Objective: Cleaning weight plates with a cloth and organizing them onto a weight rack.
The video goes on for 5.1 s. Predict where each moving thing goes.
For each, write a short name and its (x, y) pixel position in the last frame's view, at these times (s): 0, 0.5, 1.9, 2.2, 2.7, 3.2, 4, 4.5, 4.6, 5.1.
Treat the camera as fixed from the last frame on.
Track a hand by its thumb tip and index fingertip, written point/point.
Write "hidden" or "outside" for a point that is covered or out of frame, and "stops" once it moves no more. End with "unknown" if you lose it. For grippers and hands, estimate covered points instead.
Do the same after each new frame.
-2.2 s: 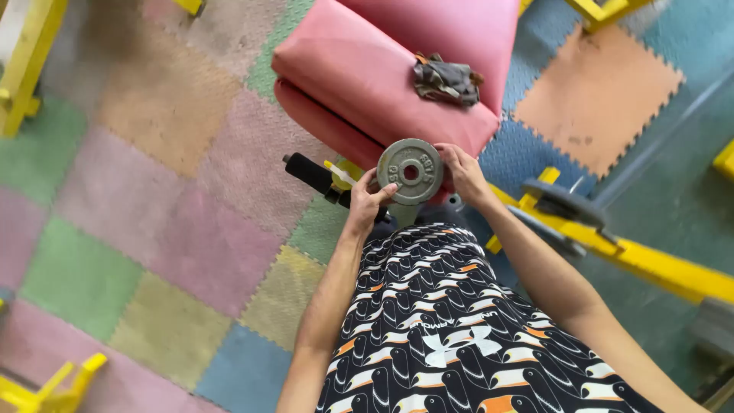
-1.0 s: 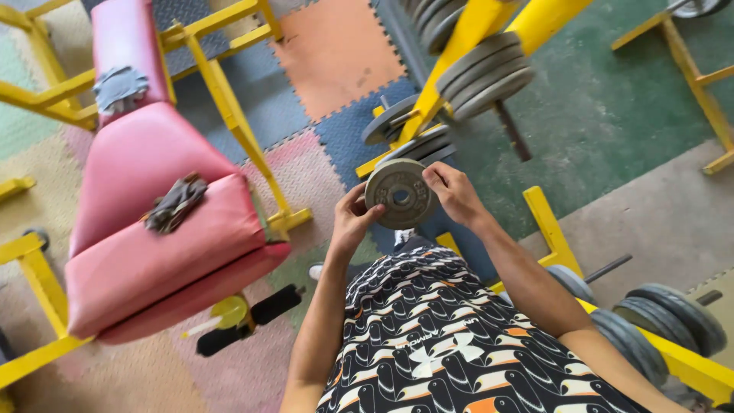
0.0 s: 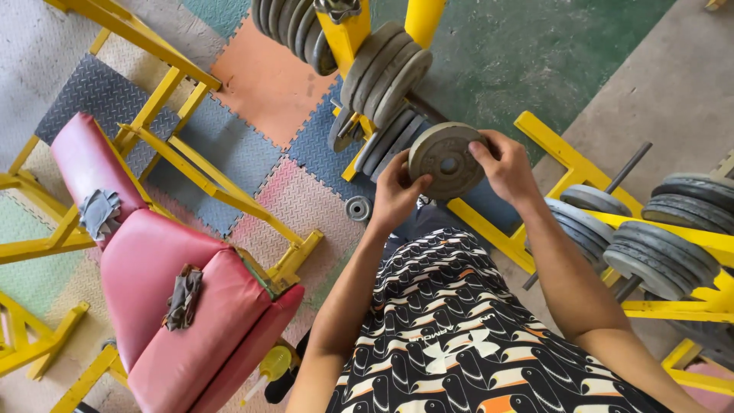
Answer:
large gray weight plate: (448, 162) (471, 129) (408, 102) stops
gray rimmed weight plate: (358, 208) (358, 208) (358, 208) (358, 208) (358, 208) (358, 208) (357, 219) (304, 224) (292, 228) (251, 309)
left hand: (429, 177)/(418, 151) (457, 158)/(443, 136) (331, 204)/(316, 198) (313, 249)/(300, 243) (331, 242)/(328, 240) (351, 222)/(347, 222) (353, 225)/(348, 227) (292, 238)/(285, 242) (279, 247)/(271, 249) (240, 342)/(232, 342)
right hand: (473, 144)/(473, 139) (494, 125)/(485, 111) (398, 168)/(397, 161) (370, 206)/(368, 199) (358, 214)/(359, 210) (362, 206)/(360, 198) (360, 209)/(361, 206) (307, 203)/(308, 200) (294, 206)/(294, 202) (238, 281)/(239, 276)

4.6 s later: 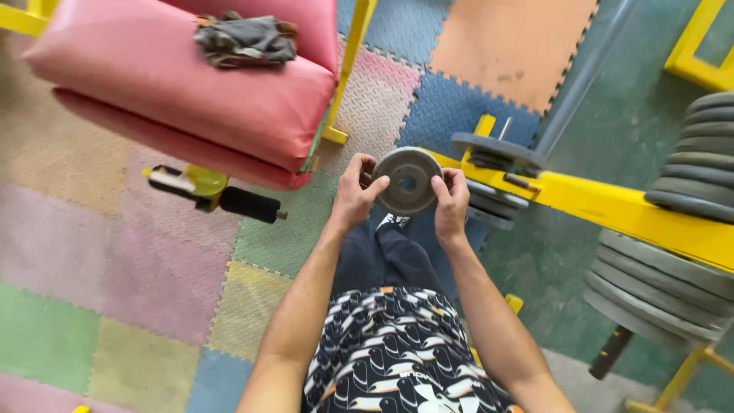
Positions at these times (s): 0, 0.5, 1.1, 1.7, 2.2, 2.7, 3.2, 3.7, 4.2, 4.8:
gray rimmed weight plate: (407, 181) (313, 194) (207, 143) (195, 109) stops
yellow spray bottle: (197, 182) (197, 182) (197, 182) (197, 182) (197, 182) (187, 183) (159, 169) (151, 182) (162, 188) (177, 188)
left hand: (385, 177)/(375, 166) (276, 201)/(268, 184) (183, 167)/(172, 138) (187, 138)/(172, 116) (156, 189)/(152, 181) (163, 226)/(159, 218) (150, 185)/(84, 159) (122, 150)/(129, 154) (158, 157)/(158, 167) (180, 209)/(133, 176)
right hand: (434, 176)/(436, 173) (345, 162)/(347, 157) (240, 118)/(236, 105) (229, 89)/(225, 68) (137, 159)/(123, 153) (170, 200)/(151, 195) (104, 189)/(103, 177) (215, 79)/(208, 70) (210, 95)/(204, 87) (154, 192)/(176, 191)

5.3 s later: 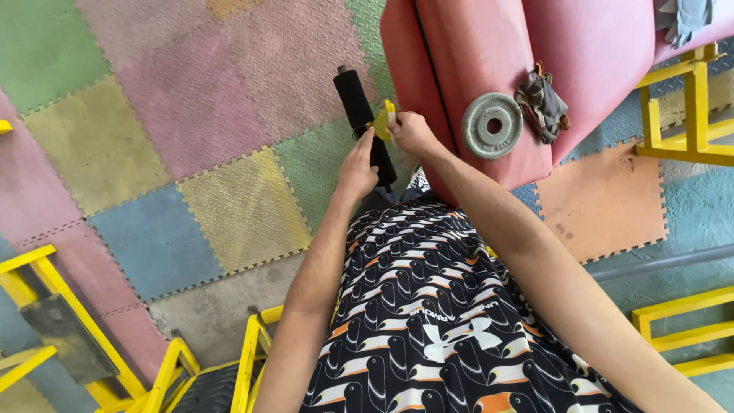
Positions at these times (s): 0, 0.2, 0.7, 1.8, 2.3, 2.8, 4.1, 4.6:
dark gray and orange cloth: (541, 104) (541, 104) (541, 104) (469, 126) (469, 117) (505, 126) (478, 132) (489, 142)
left hand: (372, 169)/(369, 126) (371, 168)/(369, 127) (412, 152)/(401, 107) (433, 111)/(460, 124) (427, 112)/(453, 125) (443, 118)/(453, 121) (438, 120)/(451, 123) (437, 121)/(446, 122)
right hand: (387, 124)/(394, 124) (387, 120)/(394, 121) (461, 109)/(456, 96) (476, 145)/(479, 117) (473, 135)/(480, 110) (516, 138)/(513, 113) (487, 149)/(491, 128) (497, 155)/(490, 135)

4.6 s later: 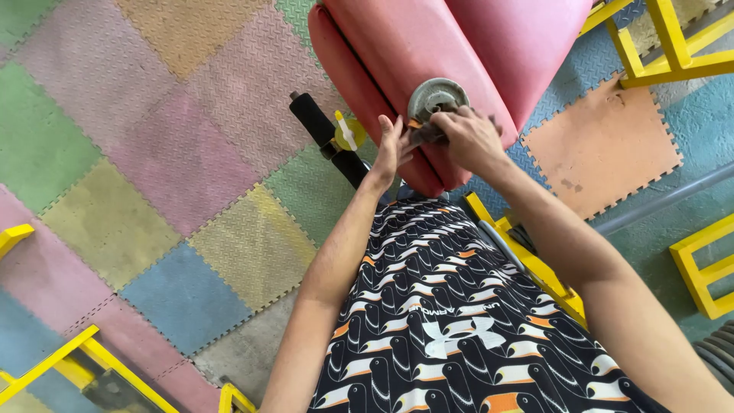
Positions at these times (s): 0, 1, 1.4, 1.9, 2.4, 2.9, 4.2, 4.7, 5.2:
gray rimmed weight plate: (438, 108) (437, 108) (440, 106) (456, 110) (438, 110) stops
dark gray and orange cloth: (436, 126) (446, 99) (455, 131) (499, 118) (436, 114) (426, 124) (443, 126) (435, 109) (473, 89)
left hand: (379, 121)/(397, 117) (398, 121)/(389, 105) (416, 139)/(436, 110) (440, 134)/(448, 105) (390, 107)/(430, 106) (371, 112)/(422, 109) (365, 112)/(421, 103) (370, 111)/(422, 104) (371, 110)/(421, 103)
right hand: (449, 136)/(435, 119) (445, 122)/(442, 92) (451, 151)/(451, 127) (500, 126)/(502, 115) (423, 140)/(423, 114) (420, 146)/(415, 120) (432, 158)/(427, 140) (438, 102)/(443, 106) (458, 104)/(452, 99)

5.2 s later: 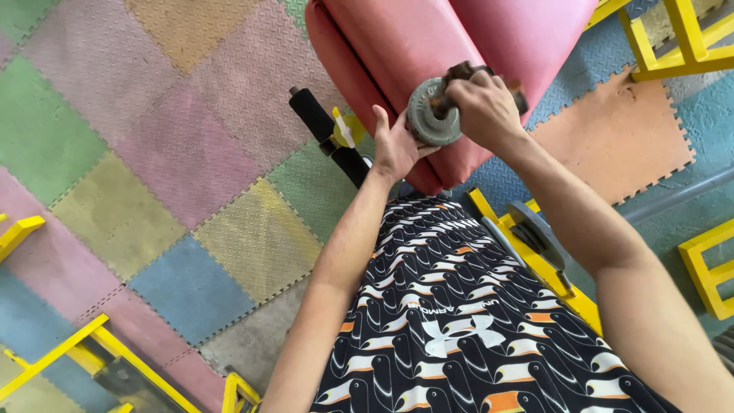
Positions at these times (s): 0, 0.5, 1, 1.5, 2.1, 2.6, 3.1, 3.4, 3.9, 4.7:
gray rimmed weight plate: (435, 111) (440, 108) (439, 113) (439, 110) (424, 133) (417, 171) (483, 247) (529, 325) outside outside
dark gray and orange cloth: (476, 86) (421, 114) (472, 100) (464, 109) (469, 92) stops
left hand: (370, 107)/(422, 100) (370, 107)/(423, 103) (371, 108)/(421, 101) (377, 105)/(421, 99) (406, 143)/(401, 122) (395, 172)/(403, 146) (453, 228)/(476, 210) (496, 289)/(523, 279) (536, 404)/(562, 401) outside
right hand: (459, 102)/(452, 97) (417, 127)/(415, 103) (459, 114)/(453, 84) (451, 123)/(459, 95) (460, 120)/(482, 81) (458, 181)/(441, 170) (492, 257)/(481, 252) (519, 329)/(515, 320) outside outside

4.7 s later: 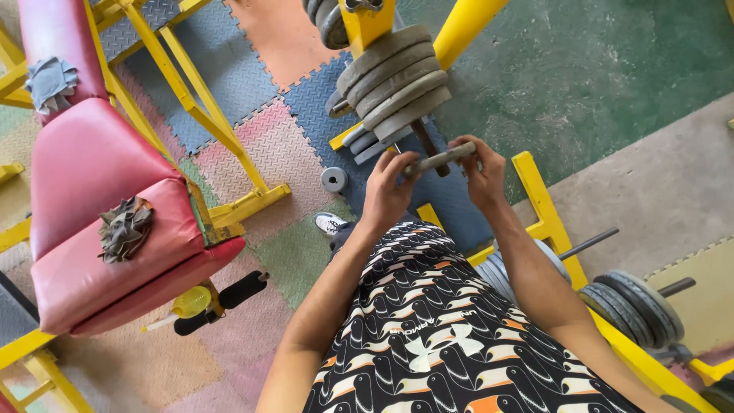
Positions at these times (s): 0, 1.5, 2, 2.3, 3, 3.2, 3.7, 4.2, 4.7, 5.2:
gray rimmed weight plate: (440, 158) (415, 119) stops
small smooth gray weight plate: (333, 179) (333, 179) (333, 179) (334, 180) (341, 184) (340, 189) (323, 186) (287, 231) (227, 280) (178, 278)
left hand: (417, 174)/(417, 155) (307, 208)/(292, 197) (306, 207)/(300, 202) (313, 204)/(309, 199) (314, 202)/(310, 197) (311, 201)/(304, 197) (281, 194)/(293, 184) (256, 253)/(260, 237) (186, 325)/(183, 301) (132, 329)/(125, 303)
right hand: (463, 149)/(457, 142) (340, 198)/(342, 193) (319, 192)/(319, 164) (332, 180)/(326, 165) (330, 181)/(336, 170) (327, 183)/(338, 176) (310, 185)/(312, 171) (273, 238)/(262, 218) (203, 287)/(201, 270) (152, 292)/(147, 268)

